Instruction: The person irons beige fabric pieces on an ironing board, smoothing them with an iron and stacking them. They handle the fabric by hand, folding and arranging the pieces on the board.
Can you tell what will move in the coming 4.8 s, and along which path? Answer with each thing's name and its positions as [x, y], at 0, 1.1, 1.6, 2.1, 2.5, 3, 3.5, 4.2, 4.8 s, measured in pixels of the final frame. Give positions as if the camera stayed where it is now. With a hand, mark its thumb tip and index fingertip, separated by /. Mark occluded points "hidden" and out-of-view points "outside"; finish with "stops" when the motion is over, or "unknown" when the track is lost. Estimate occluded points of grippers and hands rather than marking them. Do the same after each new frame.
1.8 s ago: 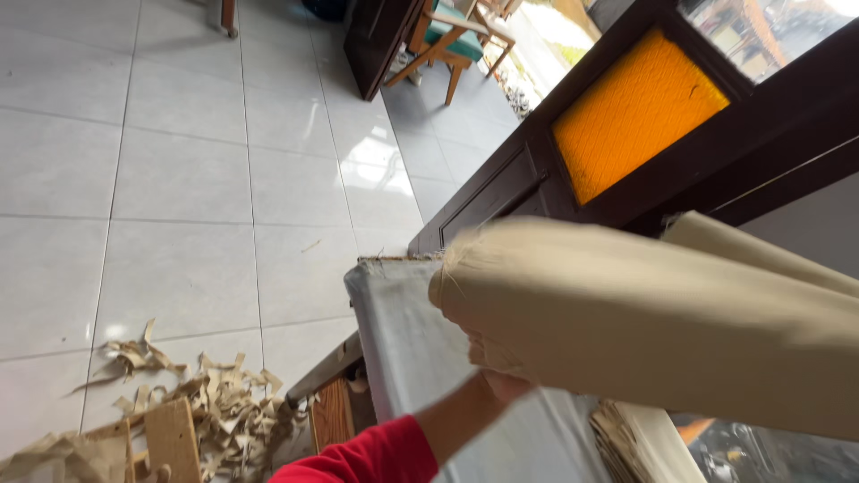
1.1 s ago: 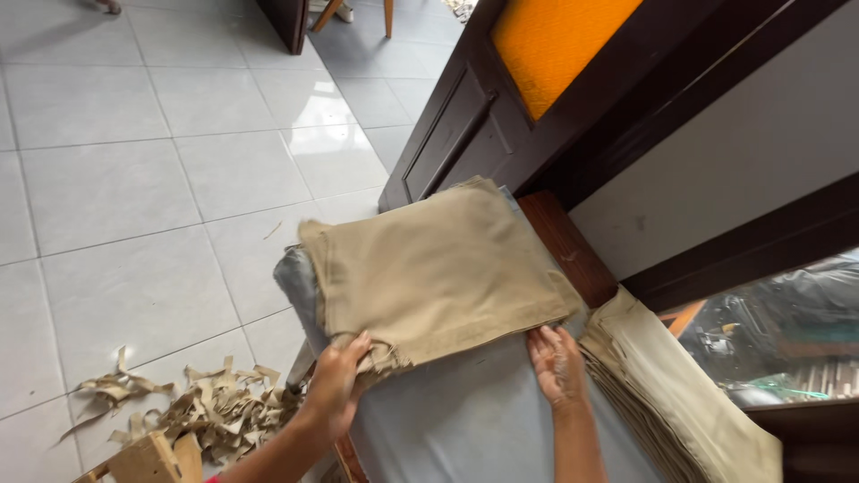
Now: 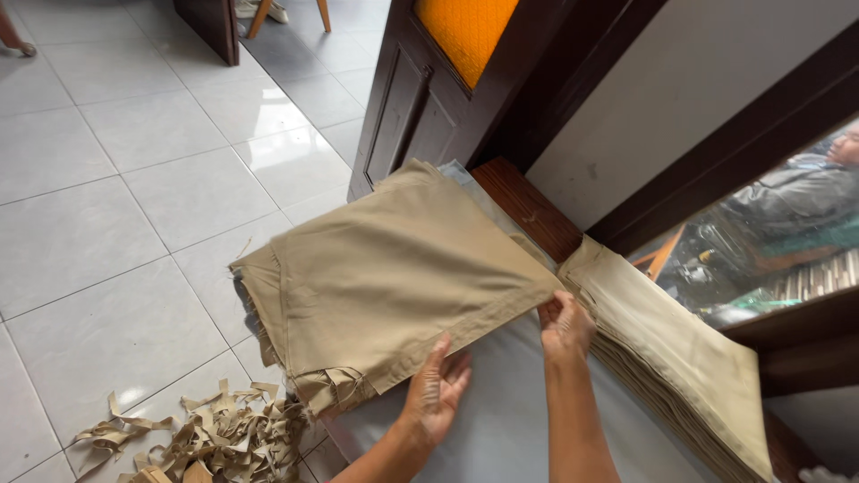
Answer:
beige fabric piece: [403, 282] outside outside outside stops
left hand: [451, 353]/[453, 349] outside/[409, 430] [507, 390]/[522, 352] outside outside/[504, 455] [479, 435]/[491, 425] [477, 420]/[488, 413] [473, 428]/[483, 420] [471, 420]/[481, 414]
right hand: [557, 302]/[566, 304] outside outside outside outside outside outside outside outside

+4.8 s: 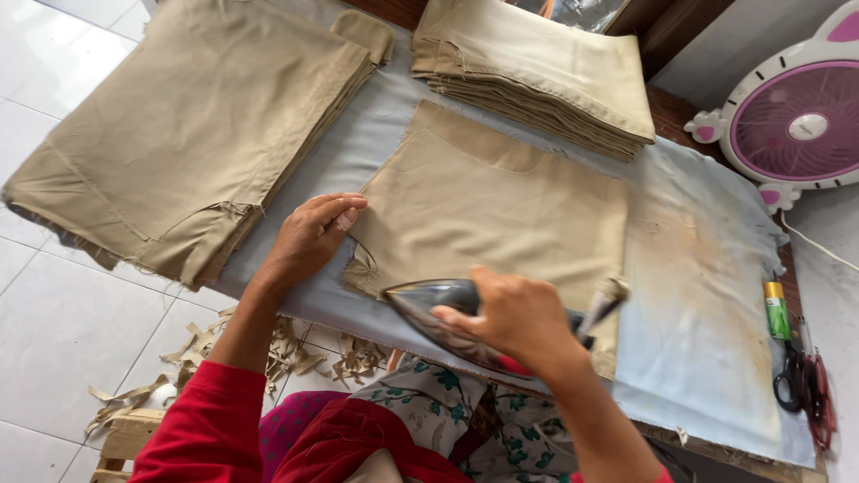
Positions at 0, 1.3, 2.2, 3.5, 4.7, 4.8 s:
grey electric iron: [470, 322] [461, 314] [584, 236] [505, 333] [561, 364] [533, 355]
right hand: [439, 331]/[479, 306] [424, 322]/[464, 295] [570, 217]/[606, 222] [503, 329]/[542, 328] [535, 371]/[558, 359] [504, 366]/[533, 353]

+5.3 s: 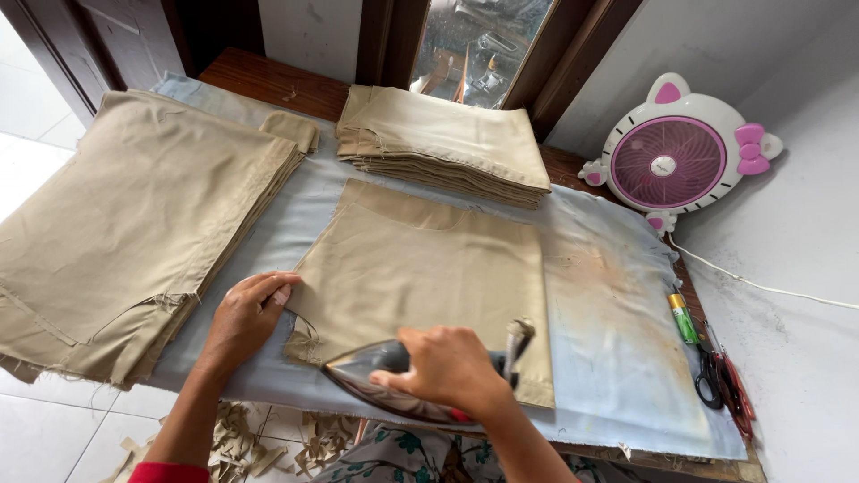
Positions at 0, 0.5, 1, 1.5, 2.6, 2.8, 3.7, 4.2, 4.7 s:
beige fabric piece: [429, 282] [429, 282] [429, 282] [429, 282] [429, 282] [429, 282] [432, 297] [452, 314] [548, 5]
grey electric iron: [403, 378] [516, 393] [507, 412] [371, 372] [597, 340] [616, 326] [624, 324] stops
left hand: [287, 297]/[300, 290] [289, 299]/[300, 290] [290, 304]/[302, 292] [285, 300]/[300, 292] [296, 336]/[289, 321] [308, 353]/[296, 339] [323, 351]/[319, 311] [303, 182]/[313, 154] outside
right hand: [377, 383]/[417, 367] [491, 382]/[524, 371] [489, 411]/[518, 397] [336, 378]/[381, 361] [584, 317]/[614, 322] [592, 310]/[614, 299] [571, 394]/[573, 377] [707, 235]/[693, 226] [676, 30]/[677, 11]

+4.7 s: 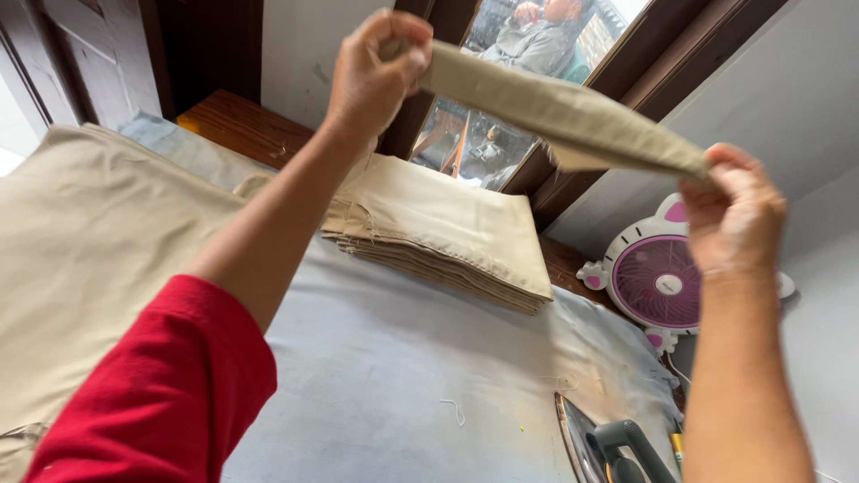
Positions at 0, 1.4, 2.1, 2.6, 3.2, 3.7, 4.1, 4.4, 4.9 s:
beige fabric piece: [564, 121] [447, 208] stops
beige fabric piece: hidden [22, 298] [22, 298] [63, 310] outside [42, 280] [34, 269] [21, 266] [42, 309]
left hand: [422, 67]/[427, 54] [221, 320]/[217, 277] [262, 279]/[250, 252] [281, 275]/[259, 248] [227, 242]/[176, 225] [231, 313]/[199, 270] [65, 403]/[76, 342] outside/[15, 391] outside

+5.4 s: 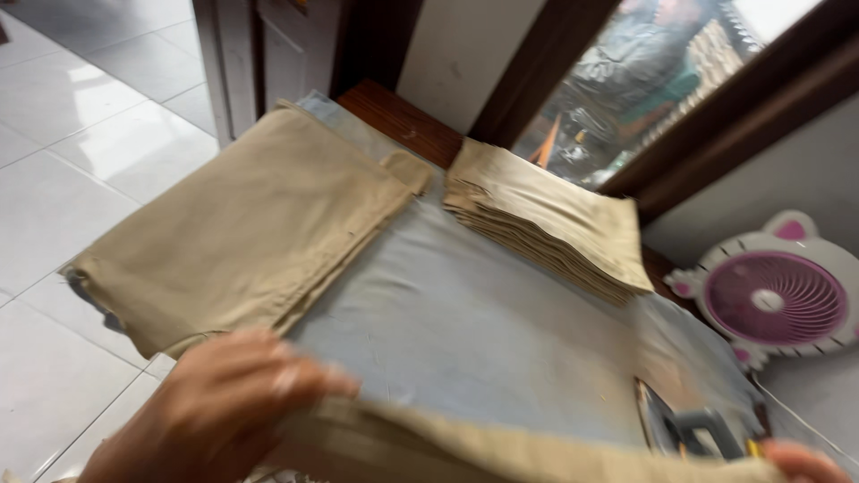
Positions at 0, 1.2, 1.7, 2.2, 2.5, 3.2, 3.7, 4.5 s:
beige fabric piece: [483, 453] [498, 358] [484, 346] stops
grey electric iron: [691, 429] [691, 429] [691, 429] [702, 463] outside [563, 320] [478, 471] [441, 478]
left hand: [305, 390]/[351, 373] [405, 420]/[431, 406] outside/[545, 466] outside/[544, 466] [471, 456]/[474, 408] [400, 397]/[395, 366] [390, 397]/[391, 372] [464, 342]/[470, 335]

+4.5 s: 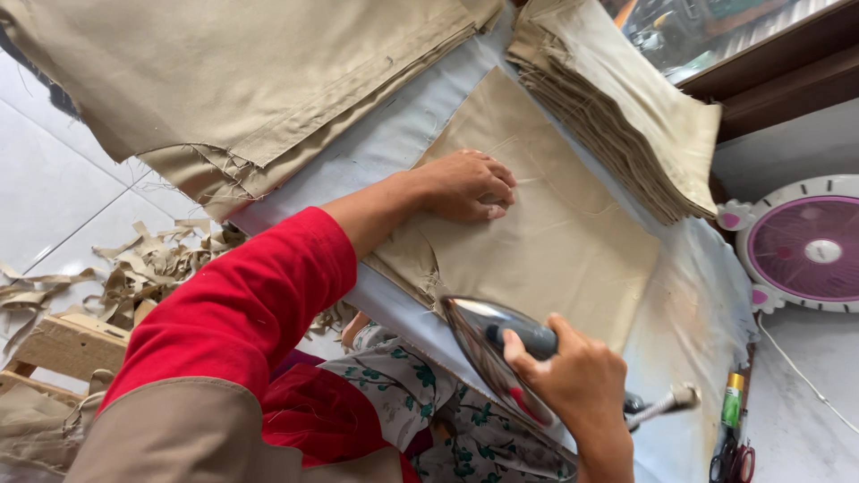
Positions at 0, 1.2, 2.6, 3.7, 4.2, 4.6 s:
grey electric iron: [510, 360] [592, 430] [503, 361] [537, 384] [551, 383] [610, 418]
left hand: [505, 219]/[511, 213] [469, 174]/[448, 154] [467, 146]/[462, 118] [469, 149]/[464, 126] [473, 144]/[465, 122] [482, 162]/[494, 102]
right hand: [518, 348]/[555, 362] [605, 419]/[637, 415] [489, 342]/[521, 346] [529, 382]/[556, 373] [505, 342]/[530, 353] [528, 369]/[547, 362]

